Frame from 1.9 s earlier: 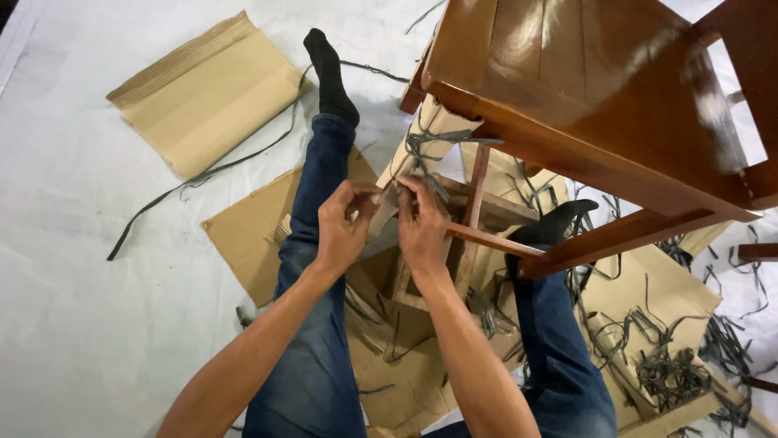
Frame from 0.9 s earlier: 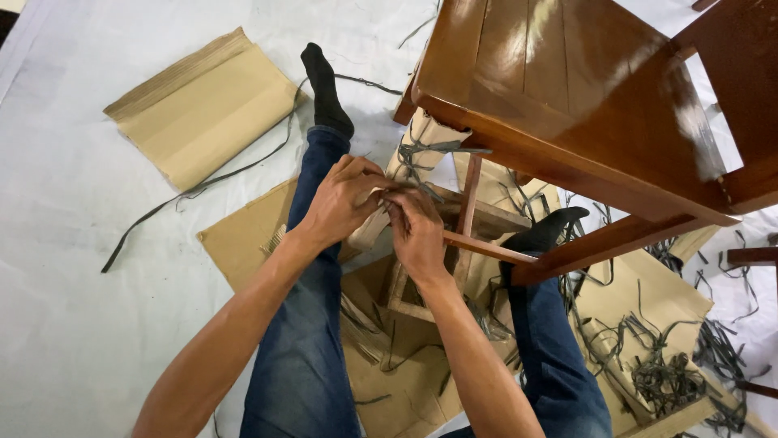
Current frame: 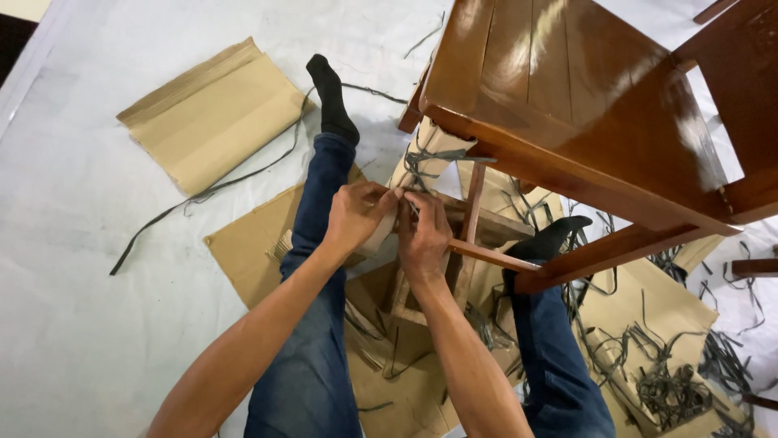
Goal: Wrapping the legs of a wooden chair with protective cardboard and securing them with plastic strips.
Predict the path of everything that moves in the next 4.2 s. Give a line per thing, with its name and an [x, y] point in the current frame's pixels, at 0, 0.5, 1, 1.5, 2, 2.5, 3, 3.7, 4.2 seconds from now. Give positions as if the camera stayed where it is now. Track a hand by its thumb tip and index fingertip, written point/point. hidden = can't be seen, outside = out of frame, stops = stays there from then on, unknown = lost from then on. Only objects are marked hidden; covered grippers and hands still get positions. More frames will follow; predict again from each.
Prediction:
bunch of dark plastic strips: [480, 326] [480, 326] [480, 326] [480, 326] [478, 312] [479, 298] [388, 318] [375, 324] [377, 330]
left hand: [397, 191]/[388, 196] [378, 174]/[382, 177] [367, 273]/[366, 276] [385, 350]/[389, 349] [380, 349]/[383, 350] [390, 344]/[390, 342] [379, 326]/[390, 334] [368, 291]/[371, 309] [375, 299]/[374, 315]
right hand: [403, 201]/[409, 193] [409, 210]/[410, 206] [421, 347]/[424, 346] [406, 342]/[406, 339] [470, 312]/[489, 304] [481, 313]/[482, 302] [383, 345]/[387, 328] [380, 340]/[384, 334] [376, 343]/[381, 347]

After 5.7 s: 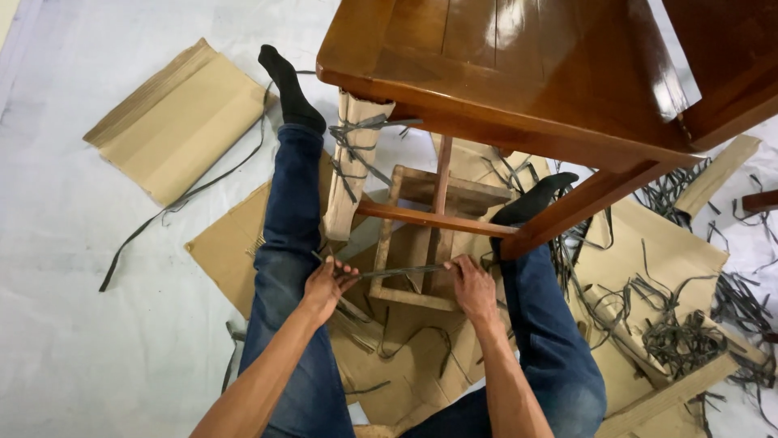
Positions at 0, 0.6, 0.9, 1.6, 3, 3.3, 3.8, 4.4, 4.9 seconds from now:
bunch of dark plastic strips: [395, 271] [399, 272] [398, 296] [399, 292] [342, 302] [397, 303] [392, 291] [398, 290] [426, 282]
left hand: [330, 257]/[338, 267] [331, 262]/[341, 272] [350, 269]/[364, 281] [382, 240]/[403, 258] [286, 223]/[294, 248] [411, 234]/[404, 224] [377, 313]/[375, 306] [395, 300]/[396, 302] [385, 283]/[389, 286]
right hand: [449, 265]/[454, 264] [455, 261]/[464, 267] [434, 276]/[434, 264] [402, 303]/[391, 308] [381, 329]/[387, 342] [402, 317]/[392, 332] [396, 305]/[388, 317] [396, 306]/[388, 317] [415, 297]/[404, 304]

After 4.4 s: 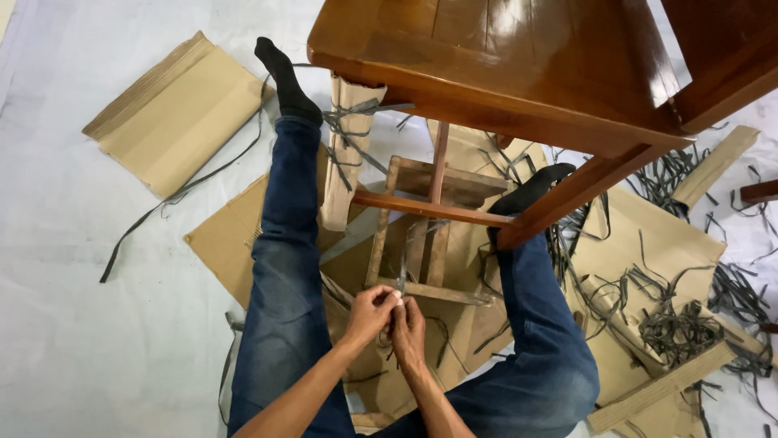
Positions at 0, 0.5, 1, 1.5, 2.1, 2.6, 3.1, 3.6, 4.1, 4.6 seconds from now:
bunch of dark plastic strips: [400, 285] [431, 274] [434, 268] [430, 297] [401, 323] [405, 317] [407, 289] [385, 280] [359, 279] [329, 265]
dark plastic strip: hidden [393, 302] [361, 291] [371, 289] [359, 295] [365, 313] [366, 307] [359, 311] [350, 320] [304, 222]
left hand: [397, 294]/[398, 297] [387, 278]/[391, 281] [357, 282]/[358, 286] [370, 286]/[369, 293] [360, 291]/[356, 308] [365, 304]/[362, 317] [364, 305]/[361, 320] [359, 302]/[357, 318] [364, 318]/[365, 320] [311, 217]/[306, 233]
right hand: [397, 300]/[390, 311] [416, 292]/[406, 298] [423, 283]/[412, 288] [421, 293]/[414, 299] [406, 300]/[405, 307] [406, 298]/[400, 304] [402, 301]/[394, 306] [401, 296]/[403, 298] [355, 310]/[354, 303] [458, 216]/[451, 222]

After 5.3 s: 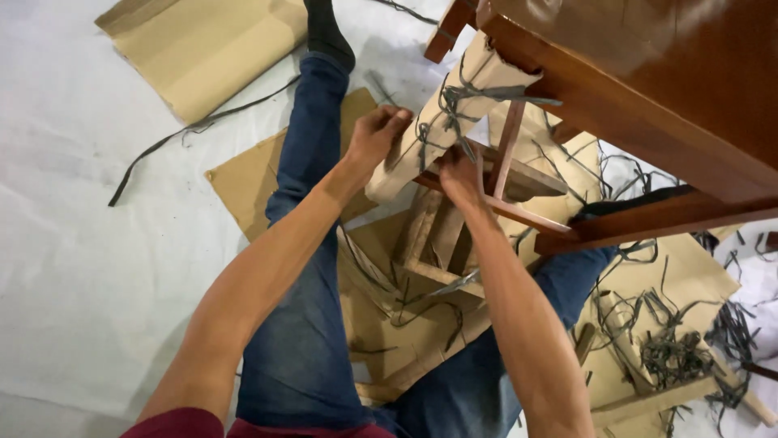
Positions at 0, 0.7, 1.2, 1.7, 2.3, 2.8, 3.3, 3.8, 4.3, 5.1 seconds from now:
dark plastic strip: [389, 102] [408, 174] [404, 180] [406, 179] [418, 163] [412, 168] [414, 157] [417, 151] [423, 158] [414, 165]
left hand: [406, 116]/[413, 123] [394, 168]/[393, 161] [392, 196]/[393, 185] [404, 190]/[404, 180] [411, 169]/[406, 164] [393, 142]/[396, 150] [394, 120]/[393, 131] [400, 114]/[398, 117] [409, 148]/[410, 143] [407, 154]/[400, 156]
right hand: [439, 149]/[438, 146] [434, 194]/[428, 174] [417, 187]/[416, 172] [412, 188]/[406, 166] [423, 180]/[424, 171] [421, 180]/[425, 176] [426, 178]/[427, 170] [429, 162]/[424, 166] [433, 163]/[428, 166] [406, 174]/[400, 172]

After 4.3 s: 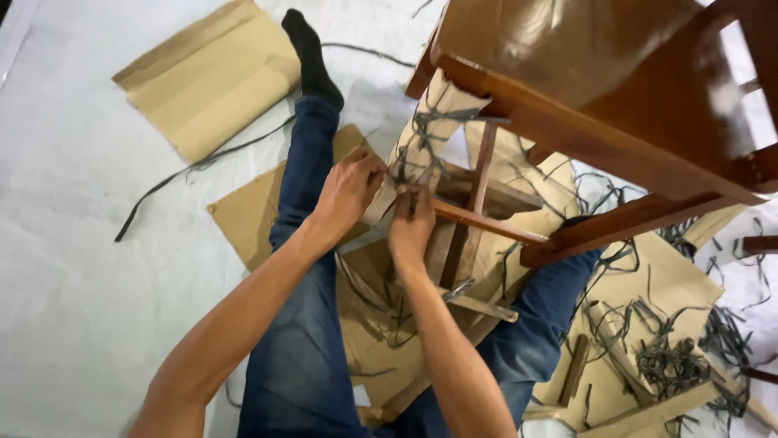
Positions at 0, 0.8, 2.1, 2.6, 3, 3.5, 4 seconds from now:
dark plastic strip: [396, 183] [390, 189] [386, 190] [387, 190] [387, 193] stops
left hand: [382, 174]/[383, 169] [383, 179]/[377, 181] [379, 187]/[372, 184] [375, 190]/[378, 182] [377, 193]/[374, 188] [376, 193]/[372, 187] [365, 180]/[363, 173]
right hand: [406, 186]/[402, 190] [382, 198]/[376, 197] [389, 191]/[380, 200] [389, 193]/[383, 194] [390, 194]/[384, 194] [389, 195]/[383, 192] [389, 199]/[388, 201]

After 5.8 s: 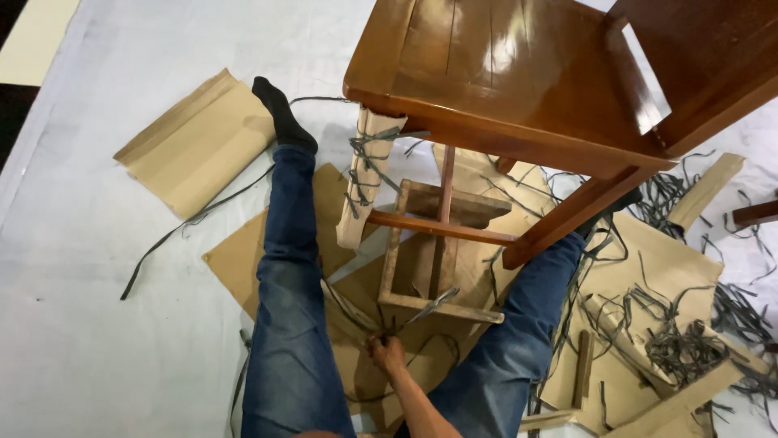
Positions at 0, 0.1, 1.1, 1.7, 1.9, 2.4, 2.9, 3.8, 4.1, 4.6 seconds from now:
bunch of dark plastic strips: [428, 309] [427, 309] [425, 301] [410, 297] [404, 290] [421, 288] [415, 311] [377, 310] [367, 318] [375, 309]
right hand: [371, 337]/[369, 345] [372, 336]/[368, 343] [411, 317]/[410, 314] [418, 308]/[408, 311] [439, 302]/[431, 306] [431, 296]/[425, 300] [410, 319]/[410, 315] [373, 318]/[375, 322] [370, 319]/[372, 319] [362, 321]/[360, 319]

